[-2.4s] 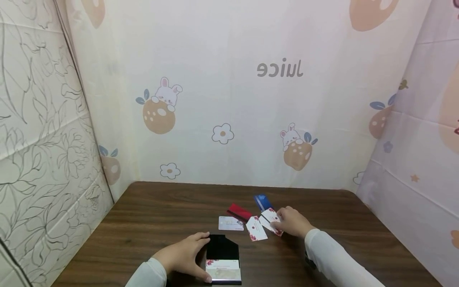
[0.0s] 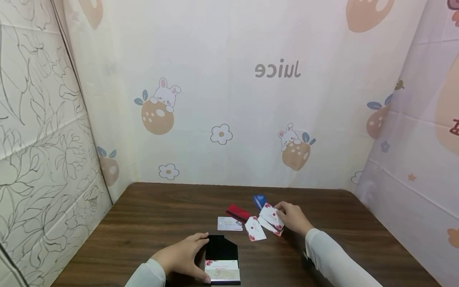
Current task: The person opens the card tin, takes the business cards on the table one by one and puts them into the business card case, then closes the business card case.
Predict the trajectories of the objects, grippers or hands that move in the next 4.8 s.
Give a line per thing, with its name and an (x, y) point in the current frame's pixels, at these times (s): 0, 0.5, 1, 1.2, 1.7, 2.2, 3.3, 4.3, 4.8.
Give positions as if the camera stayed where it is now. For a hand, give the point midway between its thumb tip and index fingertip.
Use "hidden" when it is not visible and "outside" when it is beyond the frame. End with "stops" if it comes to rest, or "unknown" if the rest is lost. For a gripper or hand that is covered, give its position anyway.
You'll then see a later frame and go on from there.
white business card with red flowers: (273, 216) (269, 214) (260, 214) (253, 216) (242, 228) (228, 240) (221, 257) (220, 264) (220, 266)
right hand: (283, 213) (279, 210) (270, 210) (264, 212) (248, 221) (235, 233) (227, 250) (228, 262) (228, 264)

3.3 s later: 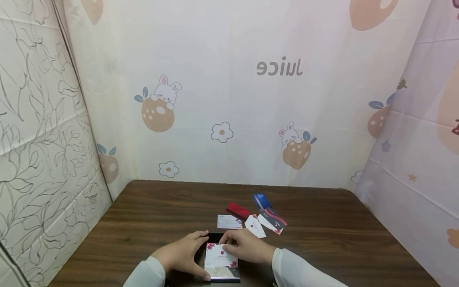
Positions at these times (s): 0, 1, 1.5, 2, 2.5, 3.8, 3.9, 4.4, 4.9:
white business card with red flowers: (221, 256) (220, 263) stops
right hand: (227, 249) (228, 261) (228, 262) (228, 263) (228, 264) (244, 243) (248, 241) (265, 224) (278, 220)

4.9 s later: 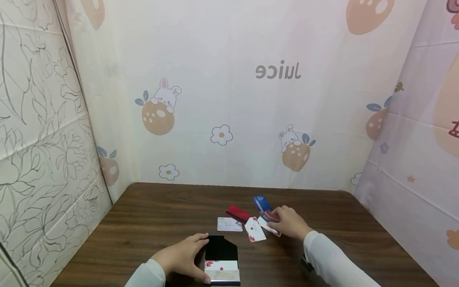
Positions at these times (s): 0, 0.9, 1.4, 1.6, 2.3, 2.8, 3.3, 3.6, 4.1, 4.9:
dark gray business card with red stripe: (268, 216) (269, 217) (269, 217) (269, 217) (270, 217) (272, 219) (272, 219) (271, 218) (258, 221) (227, 224)
right hand: (278, 222) (280, 222) (282, 222) (282, 222) (282, 220) (283, 217) (281, 214) (279, 213) (267, 215) (241, 225)

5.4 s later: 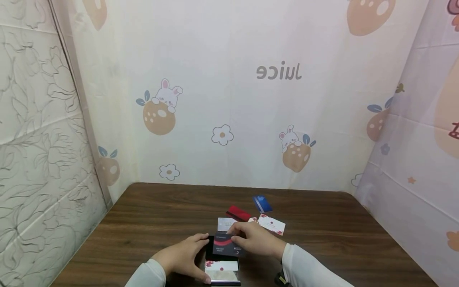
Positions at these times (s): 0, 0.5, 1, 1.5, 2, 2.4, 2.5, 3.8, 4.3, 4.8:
dark gray business card with red stripe: (227, 245) (221, 255) (221, 260) (220, 265) stops
right hand: (235, 240) (228, 250) (227, 256) (227, 264) (227, 267) (228, 268) (228, 268) (255, 235) (270, 227) (281, 226)

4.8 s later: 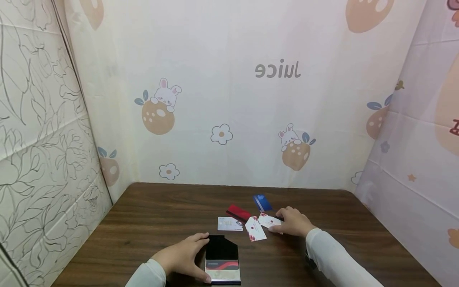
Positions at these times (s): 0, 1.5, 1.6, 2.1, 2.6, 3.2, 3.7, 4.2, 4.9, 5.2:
white business card with red flowers: (270, 222) (272, 220) (272, 220) (273, 220) (272, 217) (257, 220) (239, 232) (226, 244) (221, 252) (221, 255)
right hand: (281, 225) (280, 223) (280, 223) (282, 217) (281, 213) (266, 215) (247, 226) (234, 238) (228, 246) (228, 250)

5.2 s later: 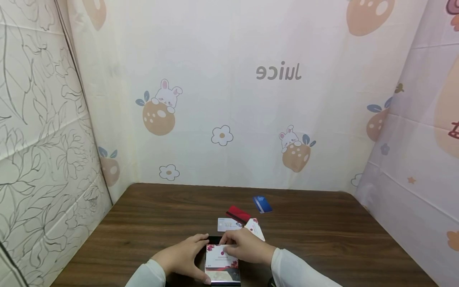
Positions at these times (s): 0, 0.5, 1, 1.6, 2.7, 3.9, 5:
white business card with red flowers: (222, 256) (222, 262) (220, 265) stops
right hand: (229, 251) (229, 259) (227, 265) (227, 267) (233, 259) (273, 215) (271, 208)

